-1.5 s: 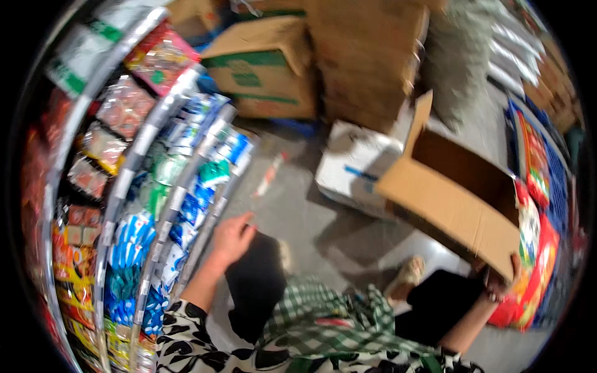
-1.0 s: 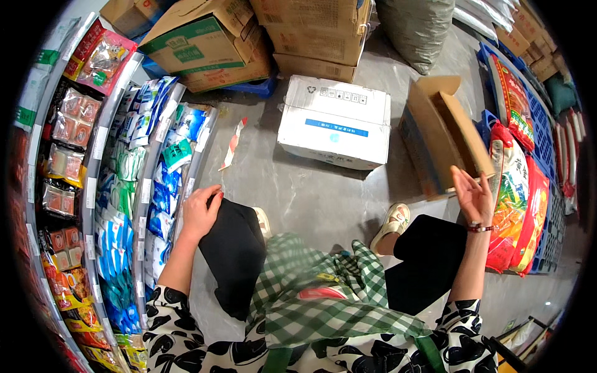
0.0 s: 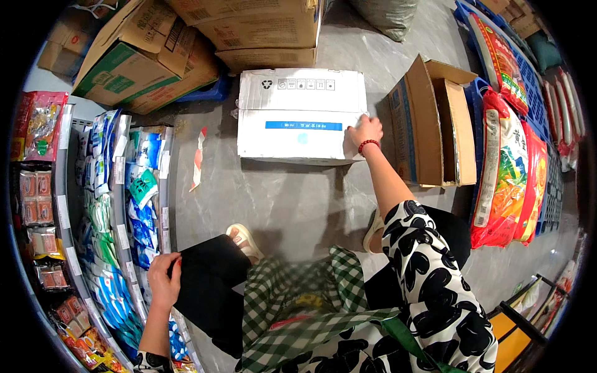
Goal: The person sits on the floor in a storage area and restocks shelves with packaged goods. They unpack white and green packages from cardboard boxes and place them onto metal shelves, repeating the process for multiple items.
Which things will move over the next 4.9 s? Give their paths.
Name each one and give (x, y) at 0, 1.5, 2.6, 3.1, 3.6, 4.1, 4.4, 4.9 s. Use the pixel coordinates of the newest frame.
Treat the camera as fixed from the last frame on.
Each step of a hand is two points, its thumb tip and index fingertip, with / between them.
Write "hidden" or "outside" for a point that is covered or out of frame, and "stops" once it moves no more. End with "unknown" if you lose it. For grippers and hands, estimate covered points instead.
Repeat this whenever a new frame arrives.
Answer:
white cardboard box: (301, 117) (292, 138) (250, 251) (249, 240) (257, 212) (262, 207) (257, 205) (233, 224)
left hand: (177, 263)/(177, 258) (264, 188)/(267, 181) (300, 283)/(291, 274) (276, 268)/(275, 265) (282, 240)/(281, 234) (275, 243)/(272, 243) (272, 244)/(270, 246) (252, 252)/(246, 254)
right hand: (351, 128)/(365, 115) (362, 178)/(356, 169) (351, 242)/(337, 211) (296, 230)/(303, 212) (298, 231)/(298, 229) (290, 235)/(289, 234) (289, 234)/(290, 233) (286, 208)/(280, 201)

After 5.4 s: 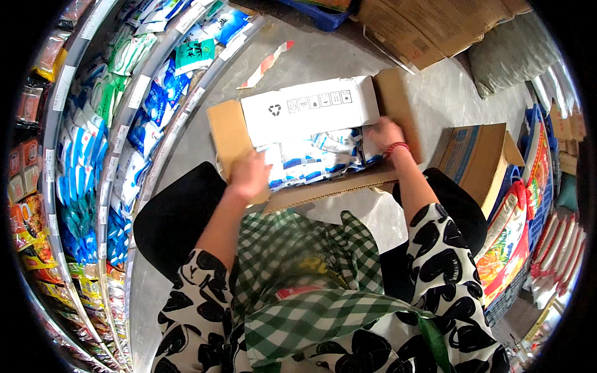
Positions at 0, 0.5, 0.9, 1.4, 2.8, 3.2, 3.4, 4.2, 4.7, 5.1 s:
white and blue packet: hidden hidden (328, 156) (297, 157) (302, 152) (309, 162) (306, 158) (264, 143) (303, 127) (259, 135)
left hand: (270, 167)/(262, 155) (309, 195)/(301, 184) (320, 161)/(298, 161) (308, 159)/(308, 146) (299, 179)/(299, 160) (306, 197)/(308, 168) (306, 193)/(305, 161) (239, 130)/(262, 123) (228, 133)/(273, 128) (255, 153)/(267, 132)
right hand: (370, 130)/(376, 125) (338, 155)/(356, 129) (331, 164)/(345, 164) (309, 187)/(315, 168) (311, 156)/(309, 143) (321, 137)/(323, 137) (316, 132)/(322, 134) (291, 176)/(293, 168) (332, 146)/(326, 136) (338, 146)/(330, 131)

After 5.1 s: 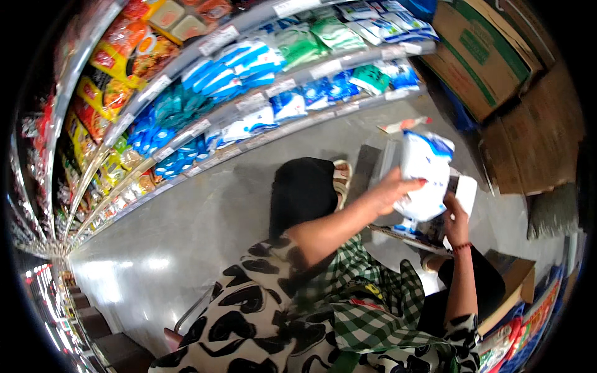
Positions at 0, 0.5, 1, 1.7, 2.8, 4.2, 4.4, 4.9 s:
white and blue packet: (424, 175) (410, 198) (414, 199) (411, 189) (253, 153) (223, 138) (239, 138) (240, 128)
white and blue packet: hidden hidden hidden (446, 224) (276, 168) hidden hidden hidden
left hand: (421, 184)/(425, 177) (409, 199)/(409, 194) (413, 202)/(411, 195) (412, 198)/(409, 188) (268, 160)/(267, 147) (234, 147)/(223, 135) (225, 149)/(222, 138) (256, 145)/(252, 127)
right hand: (443, 213)/(443, 201) (409, 232)/(415, 233) (435, 231)/(444, 231) (448, 229)/(450, 224) (282, 150)/(295, 137) (320, 147)/(319, 143) (377, 144)/(378, 139) (412, 216)/(414, 216)

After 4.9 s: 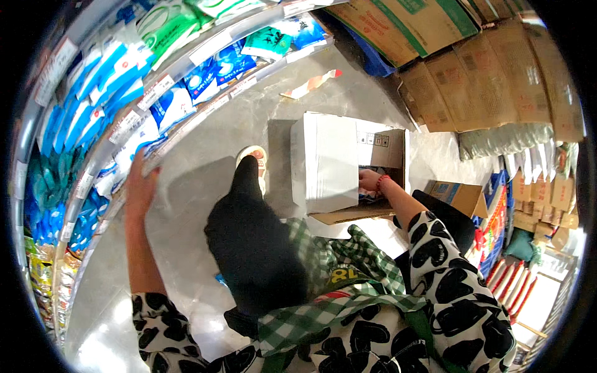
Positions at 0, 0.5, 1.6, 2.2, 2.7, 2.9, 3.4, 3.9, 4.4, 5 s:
bunch of white and blue packets: hidden hidden (321, 169) (323, 167) (327, 162) (324, 160) (325, 162) (390, 134) (204, 118) (141, 149)
left hand: (148, 180)/(135, 160) (329, 210)/(321, 204) (332, 214)/(328, 201) (343, 213)/(342, 200) (342, 209)/(340, 206) (345, 207)/(341, 204) (342, 204)/(334, 197) (355, 148)/(365, 167) (170, 171)/(184, 133) (128, 160)/(122, 153)
right hand: (346, 181)/(346, 179) (323, 183)/(324, 183) (338, 154)/(341, 166) (337, 164)/(341, 170) (336, 160)/(339, 175) (331, 160)/(332, 174) (337, 161)/(339, 170) (405, 171)/(410, 152) (238, 125)/(208, 104) (270, 151)/(262, 132)

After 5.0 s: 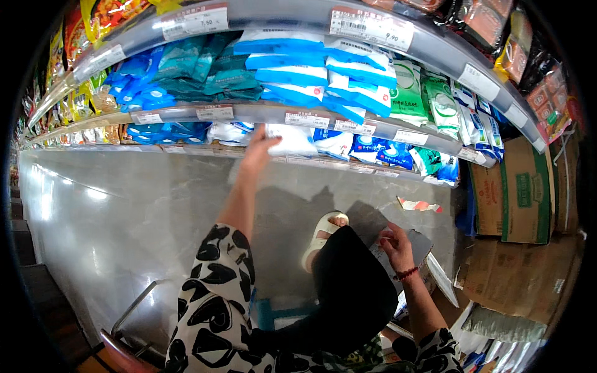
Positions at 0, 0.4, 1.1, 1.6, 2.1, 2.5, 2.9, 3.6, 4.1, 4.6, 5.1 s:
bunch of white and blue packets: hidden hidden hidden hidden hidden hidden hidden (418, 301) (449, 331) (462, 290) (469, 286)
left hand: (278, 138)/(275, 125) (261, 137)/(246, 126) (263, 156)/(266, 127) (388, 337)/(389, 328) (377, 337)/(376, 327) (380, 338)/(382, 327) (381, 338)/(386, 327) (431, 317)/(410, 317) (469, 307)/(459, 307) (462, 307)/(468, 269) (466, 305)/(471, 271)
right hand: (382, 243)/(387, 225) (388, 253)/(391, 236) (414, 295)/(411, 296) (355, 296)/(362, 293) (396, 240)/(403, 236) (423, 287)/(417, 290) (409, 280)/(411, 284) (421, 307)/(413, 306) (461, 338)/(466, 340) (458, 309)/(460, 300) (462, 311)/(465, 298)

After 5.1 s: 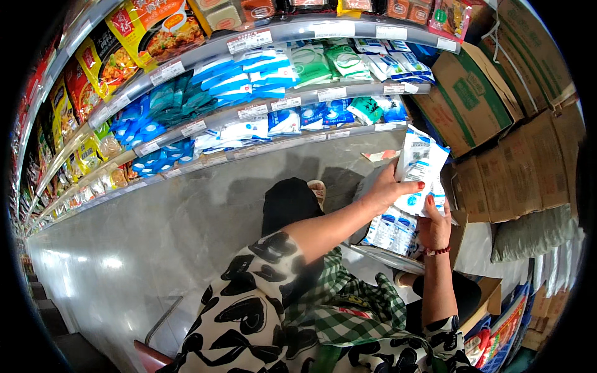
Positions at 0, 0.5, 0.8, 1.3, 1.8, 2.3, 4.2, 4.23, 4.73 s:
bunch of white and blue packets: (421, 173) (390, 140) (319, 142) (282, 130) (265, 131) (256, 132) hidden hidden hidden
left hand: (422, 185)/(416, 160) (389, 144)/(384, 128) (304, 134)/(313, 141) (256, 136)/(248, 120) (243, 139)/(235, 125) (232, 128)/(223, 122) (361, 268)/(360, 258) stops
right hand: (431, 199)/(431, 189) (407, 158)/(390, 147) (332, 147)/(329, 144) (287, 127)/(287, 123) (272, 118)/(278, 114) (264, 118)/(266, 115) (355, 229)/(366, 232) (357, 227)/(368, 233) (370, 234)/(382, 238)

